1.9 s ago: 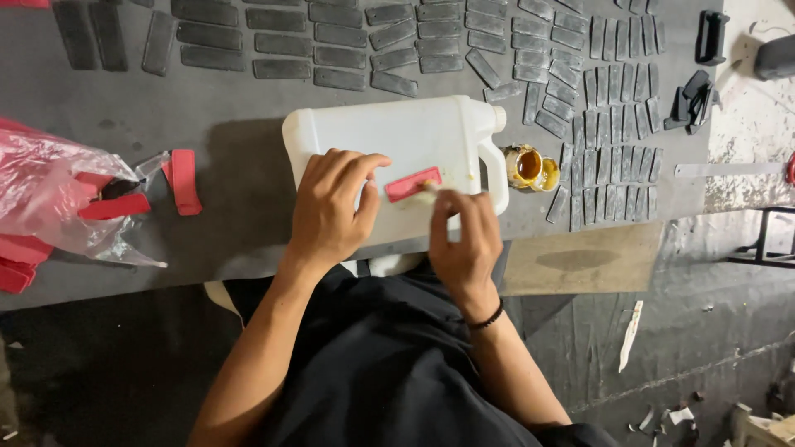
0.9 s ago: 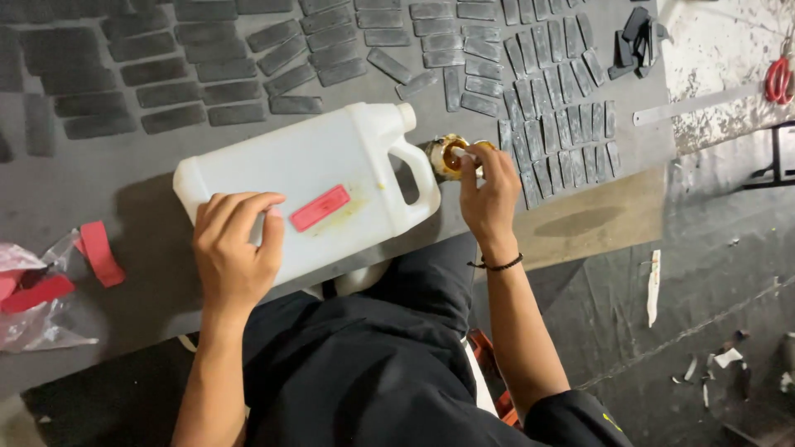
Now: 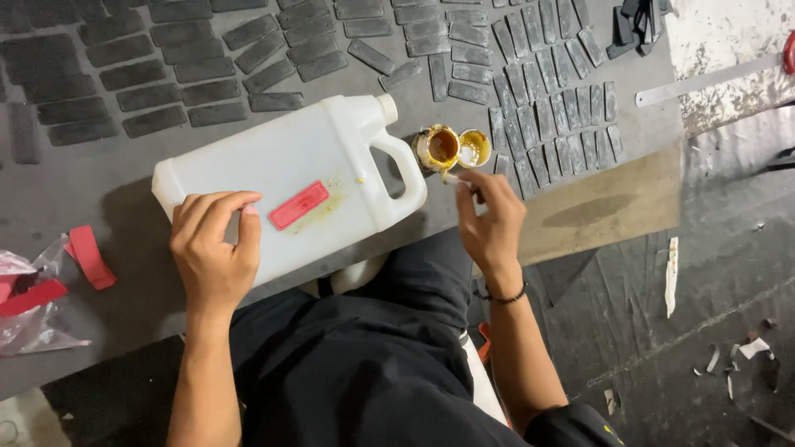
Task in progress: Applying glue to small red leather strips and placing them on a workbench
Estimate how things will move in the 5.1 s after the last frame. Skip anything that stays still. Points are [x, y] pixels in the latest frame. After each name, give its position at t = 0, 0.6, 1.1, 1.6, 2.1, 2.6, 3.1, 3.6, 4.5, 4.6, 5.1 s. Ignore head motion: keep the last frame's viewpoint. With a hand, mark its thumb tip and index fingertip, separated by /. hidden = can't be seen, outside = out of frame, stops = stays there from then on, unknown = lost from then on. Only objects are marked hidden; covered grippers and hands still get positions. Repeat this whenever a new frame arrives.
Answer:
small white glue brush: [457, 181] [332, 207] [266, 224] [276, 216] [265, 232] [260, 228] [283, 226] [260, 216] [288, 204] [286, 207] [302, 187]
left hand: [246, 204]/[260, 200] [228, 207]/[236, 196] stops
right hand: [463, 183]/[459, 177] [351, 208]/[341, 204] [281, 229]/[267, 229] [291, 218]/[280, 222] [279, 234]/[267, 236] [273, 235]/[261, 236] [299, 231]/[286, 233] [278, 225]/[264, 225] [302, 212]/[291, 214] [301, 216]/[290, 218] [316, 192]/[305, 191]

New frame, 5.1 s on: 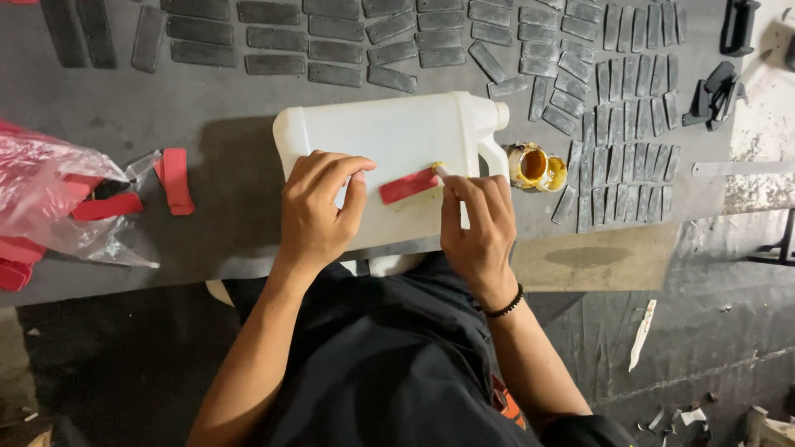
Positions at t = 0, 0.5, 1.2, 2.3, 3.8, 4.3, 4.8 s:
small white glue brush: [442, 174] [470, 173] [544, 200] [550, 169] [547, 193] [447, 184] [426, 188]
right hand: [453, 182]/[446, 178] [479, 178]/[478, 168] [558, 199]/[553, 196] [559, 172]/[559, 171] [562, 199]/[560, 192] [458, 190]/[453, 186] [438, 195]/[431, 194]

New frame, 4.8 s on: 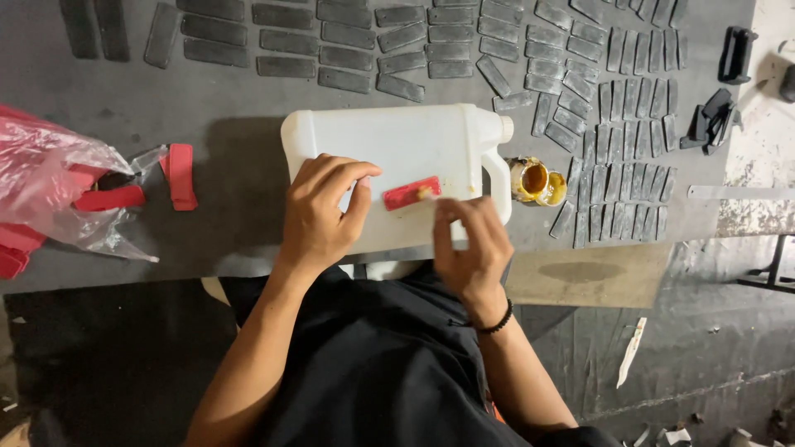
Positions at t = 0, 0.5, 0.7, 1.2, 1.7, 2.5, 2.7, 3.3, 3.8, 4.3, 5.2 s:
small white glue brush: [432, 197] [445, 207] [444, 195] [435, 210] [404, 221] [423, 201] [390, 218] [488, 225] [497, 199] stops
red leather strip: [411, 192] [411, 192] [411, 192] [411, 192] [411, 192] [411, 192] [411, 192] [411, 192] [411, 192] [414, 199] [432, 199]
left hand: [365, 176]/[379, 173] [363, 176]/[379, 175] [364, 178]/[381, 175] [366, 180]/[380, 176] [365, 182]/[381, 178] [365, 180]/[379, 179] [364, 182]/[378, 181] [365, 187]/[386, 181] [379, 223]/[385, 209] [388, 222]/[393, 210] [409, 212]/[413, 209]
right hand: [443, 204]/[436, 203] [459, 209]/[451, 208] [459, 199]/[454, 196] [451, 220]/[441, 220] [414, 230]/[409, 233] [436, 209]/[429, 210] [402, 223]/[395, 225] [511, 227]/[502, 225] [514, 210]/[513, 204] stops

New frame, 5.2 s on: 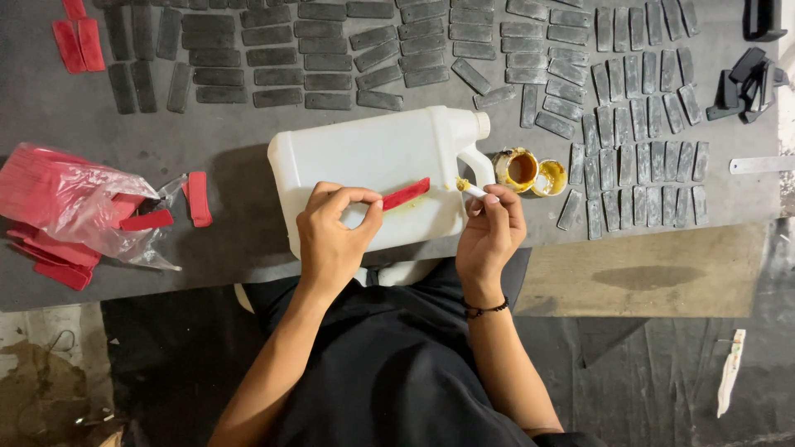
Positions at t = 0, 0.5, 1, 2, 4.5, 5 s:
small white glue brush: [472, 189] [476, 189] [524, 178] [639, 133] [609, 166] [620, 163]
red leather strip: [404, 194] [405, 171] [497, 22] outside outside outside
left hand: [376, 206]/[376, 203] [382, 182]/[377, 176] [471, 16]/[468, 9] outside outside [463, 34]/[464, 37]
right hand: [492, 197]/[490, 189] [495, 197]/[492, 189] [545, 184]/[539, 175] [654, 143]/[651, 137] [620, 182]/[620, 172] [640, 172]/[634, 164]

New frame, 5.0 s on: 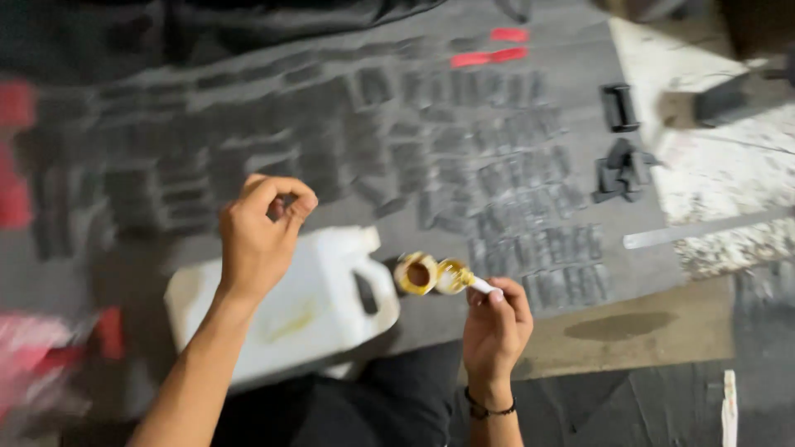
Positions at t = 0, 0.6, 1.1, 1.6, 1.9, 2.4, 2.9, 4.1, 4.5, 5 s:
small white glue brush: [479, 284] [333, 335] [309, 350] [324, 346] [341, 341] [386, 336] [410, 328] [433, 275] [422, 299] [472, 296]
red leather strip: [111, 333] [111, 333] [109, 327] [127, 331] [109, 327] [259, 297] [255, 300] [262, 295] [265, 303] [268, 312]
left hand: [308, 198]/[307, 202] [126, 359]/[115, 358] [120, 338]/[100, 330] [134, 340]/[117, 334] [109, 344]/[103, 339] [258, 309]/[257, 301] [237, 313]/[236, 304] [243, 311]/[238, 301] [249, 318]/[242, 310] [253, 328]/[245, 323]
right hand: [497, 293]/[492, 285] [352, 342]/[349, 330] [325, 357]/[320, 352] [342, 354]/[335, 348] [358, 351]/[351, 344] [406, 344]/[398, 332] [428, 326]/[418, 319] [439, 276]/[439, 273] [435, 298]/[431, 295] [488, 309]/[488, 300]

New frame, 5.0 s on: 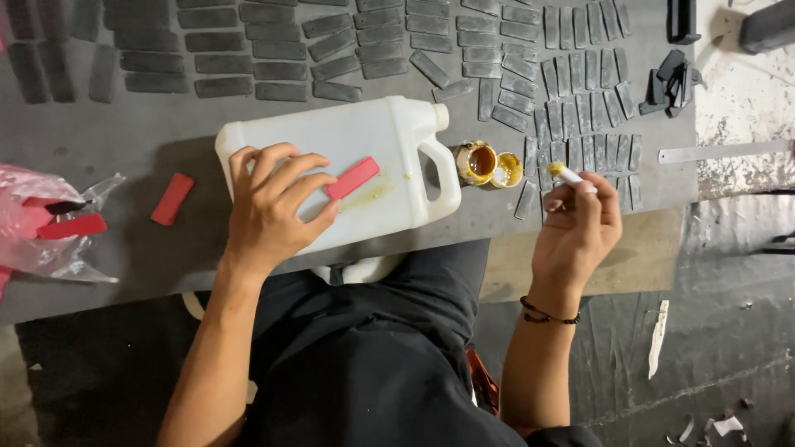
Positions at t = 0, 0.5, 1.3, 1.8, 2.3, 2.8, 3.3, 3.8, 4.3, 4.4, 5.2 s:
small white glue brush: [566, 175] [498, 181] [367, 178] [340, 195] [354, 173] [326, 203] [333, 200] [356, 186] [320, 206] [331, 192] [364, 165]
left hand: [338, 192]/[333, 184] [339, 195]/[330, 189] [326, 190]/[319, 191] [310, 184]/[300, 175] [289, 173]/[285, 159] stops
right hand: [584, 187]/[584, 179] [511, 178]/[512, 175] [385, 175]/[384, 170] [347, 196]/[340, 196] [369, 177]/[360, 176] [339, 207]/[329, 210] [348, 201]/[339, 206] [374, 190]/[359, 193] [328, 206]/[320, 210] [340, 193]/[332, 196] [377, 167]/[369, 166]

